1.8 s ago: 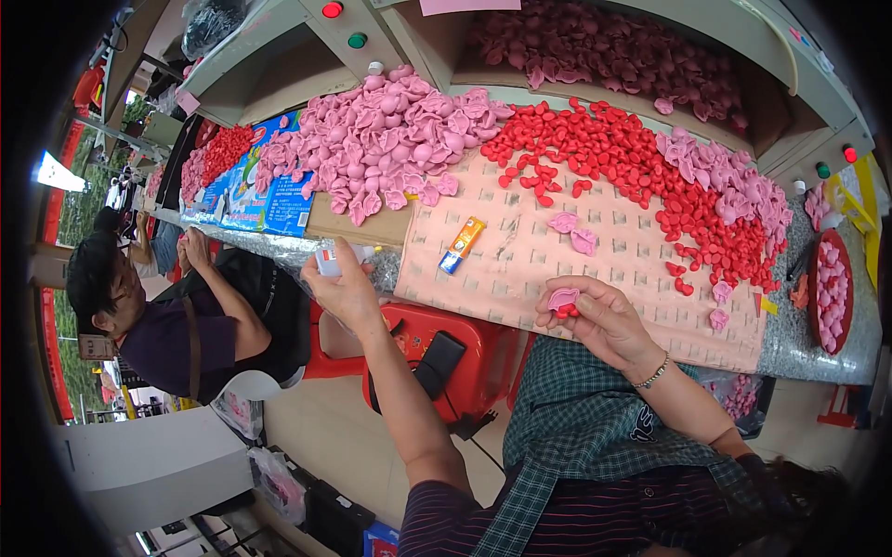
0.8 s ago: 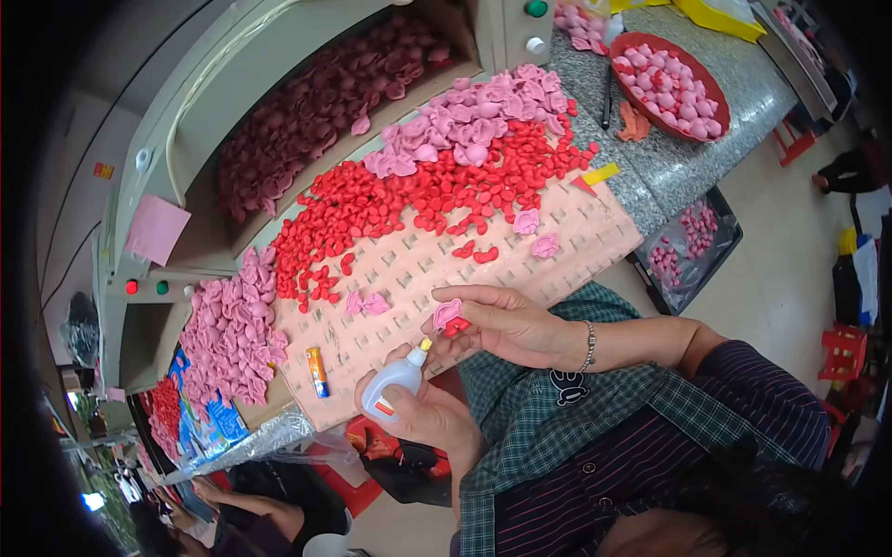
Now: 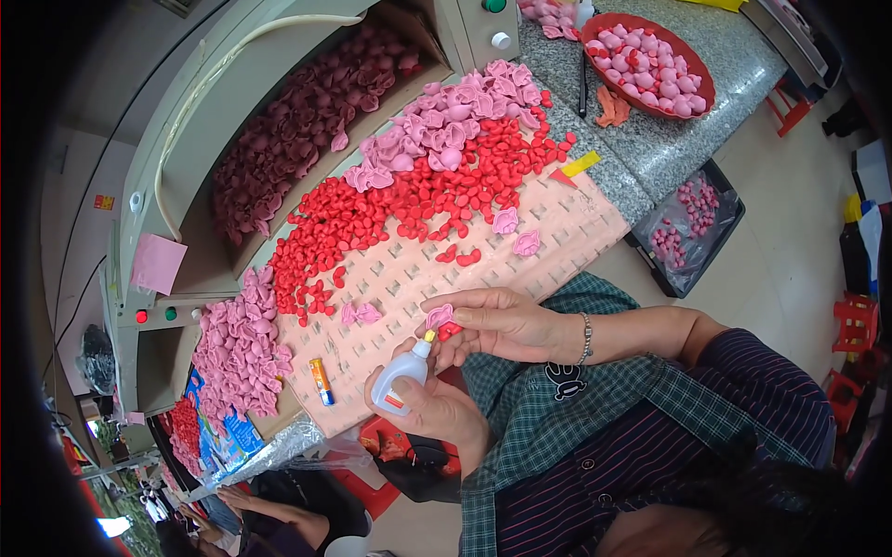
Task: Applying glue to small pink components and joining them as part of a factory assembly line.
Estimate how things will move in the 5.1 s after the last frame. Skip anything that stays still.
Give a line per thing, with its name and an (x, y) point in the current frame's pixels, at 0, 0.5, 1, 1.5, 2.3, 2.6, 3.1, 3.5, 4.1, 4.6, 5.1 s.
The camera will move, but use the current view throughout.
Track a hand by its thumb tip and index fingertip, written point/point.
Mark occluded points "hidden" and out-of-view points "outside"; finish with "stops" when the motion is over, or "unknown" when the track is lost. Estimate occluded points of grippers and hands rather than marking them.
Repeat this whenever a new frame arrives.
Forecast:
small pink component with red piece: (442, 319) (441, 319) (437, 328) (445, 316) (443, 326) (446, 328) (448, 328) (451, 329) (453, 327) (454, 326) (461, 320)
right hand: (461, 313)/(425, 306) (458, 314)/(423, 307) (457, 315)/(423, 311) (461, 311)/(427, 309) (460, 317)/(426, 314) (460, 317)/(429, 320) (461, 315)/(432, 322) (463, 313)/(435, 322) (463, 312)/(437, 324) (463, 312)/(437, 322) (471, 308)/(442, 309)

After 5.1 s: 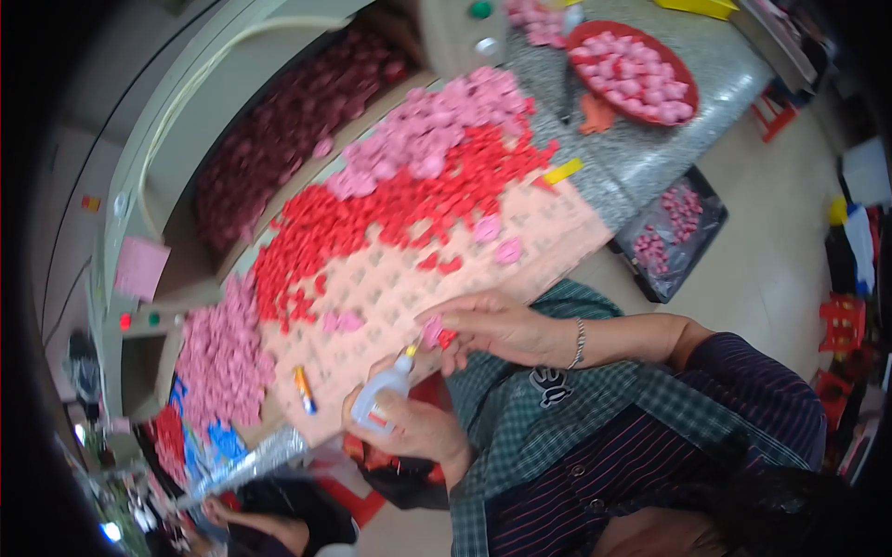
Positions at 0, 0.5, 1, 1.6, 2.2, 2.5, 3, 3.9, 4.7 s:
white glue bottle with yellow nozzle: (381, 397) (509, 288) (582, 255) (558, 246) (546, 231) (503, 249) (405, 352) (324, 373) (321, 376)
small pink component with red piece: (438, 333) (625, 224) (619, 207) (623, 205) (622, 202) (612, 211) (538, 248) (442, 356) (444, 330)
left hand: (375, 395)/(361, 387) (501, 291)/(475, 272) (574, 263)/(563, 240) (552, 251)/(526, 231) (535, 231)/(504, 215) (478, 250)/(471, 239) (380, 360)/(388, 339) (344, 362)/(317, 363) (304, 389)/(291, 386)
right hand: (448, 321)/(419, 323) (639, 225)/(612, 206) (637, 206)/(610, 191) (642, 203)/(613, 190) (640, 201)/(613, 187) (631, 209)/(598, 192) (559, 243)/(518, 230) (452, 346)/(417, 332) (454, 319)/(423, 310)

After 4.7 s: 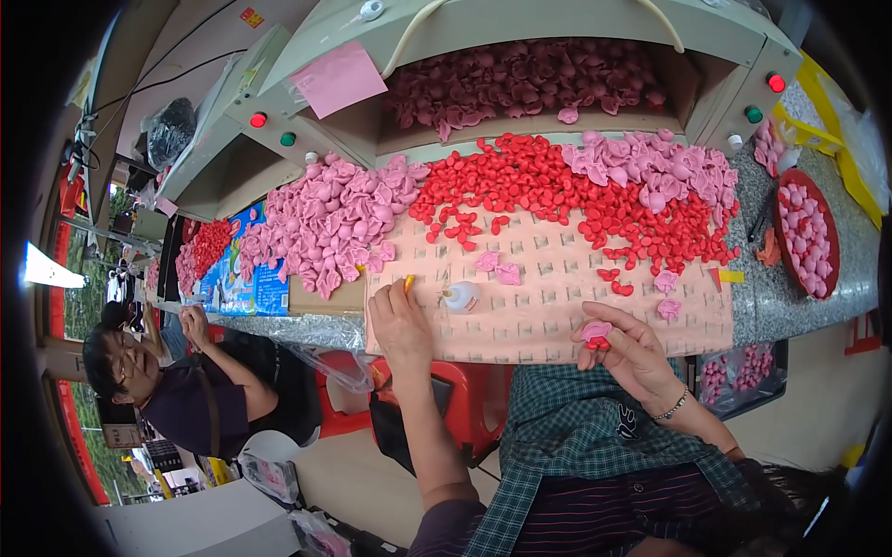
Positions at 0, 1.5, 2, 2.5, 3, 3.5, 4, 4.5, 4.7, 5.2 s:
small pink component with red piece: (595, 334) (600, 327) (601, 327) (601, 325) (602, 325) (602, 325) (603, 323) (603, 325) (604, 322) (608, 320)
orange and blue lighter: (404, 291) (424, 302) (399, 300) (396, 299) (424, 304) (424, 302) (428, 301) (401, 293) stops
left hand: (412, 293)/(402, 282) (405, 295)/(414, 298) (390, 302)/(401, 296) (401, 297)/(393, 282) (403, 297)/(413, 293) (405, 295)/(415, 298) (408, 293)/(419, 299) (406, 296)/(390, 277) (412, 297)/(393, 278) (477, 300)/(439, 285)
right hand: (613, 331)/(588, 307) (618, 322)/(591, 301) (620, 322)/(594, 303) (620, 322)/(595, 302) (623, 321)/(595, 302) (622, 320)/(596, 301) (623, 321)/(597, 300) (623, 324)/(599, 303) (624, 323)/(602, 301) (631, 320)/(610, 294)

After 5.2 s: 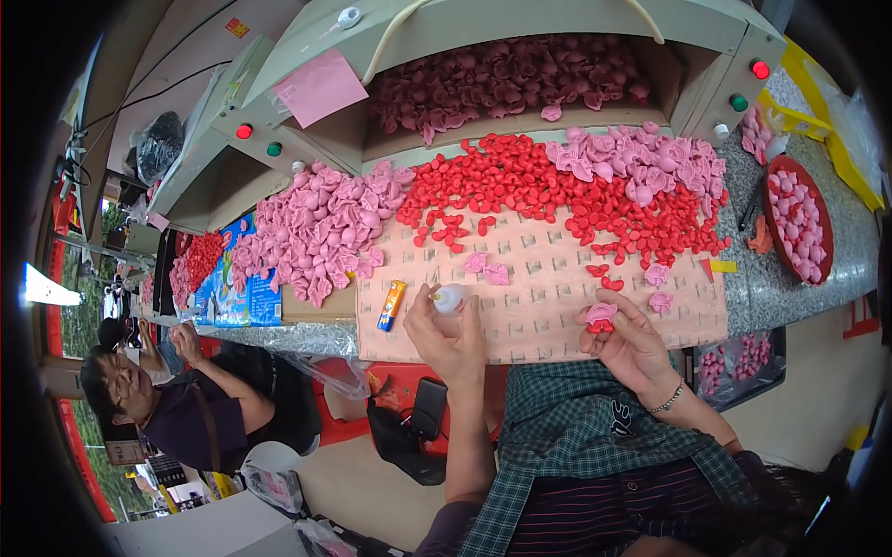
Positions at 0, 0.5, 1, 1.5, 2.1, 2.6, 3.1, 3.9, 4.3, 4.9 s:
white glue bottle with yellow nozzle: (449, 299) (545, 330) (681, 386) (731, 305) (718, 303) (723, 307) (725, 311) (712, 312) (697, 322) (670, 326)
small pink component with red piece: (601, 316) (665, 291) (770, 332) (777, 289) (777, 288) (777, 287) (782, 296) (782, 304) (714, 323) (673, 329)
orange rag: (760, 235) (760, 235) (760, 235) (760, 235) (758, 231) (752, 259) (753, 267) (771, 257) stops
left hand: (469, 300)/(430, 287) (555, 333)/(541, 308) (676, 398)/(687, 377) (731, 314)/(725, 285) (717, 309)/(714, 282) (724, 317)/(719, 284) (724, 320)/(724, 291) (714, 321)/(708, 287) (692, 332)/(681, 286) (668, 333)/(649, 287)
right hand: (623, 315)/(601, 290) (687, 295)/(660, 263) (781, 344)/(776, 315) (789, 298)/(782, 269) (752, 249)/(761, 235) (768, 277)/(762, 264) (764, 287)/(769, 281) (770, 285)/(770, 275) (717, 324)/(709, 300) (676, 343)/(666, 308)

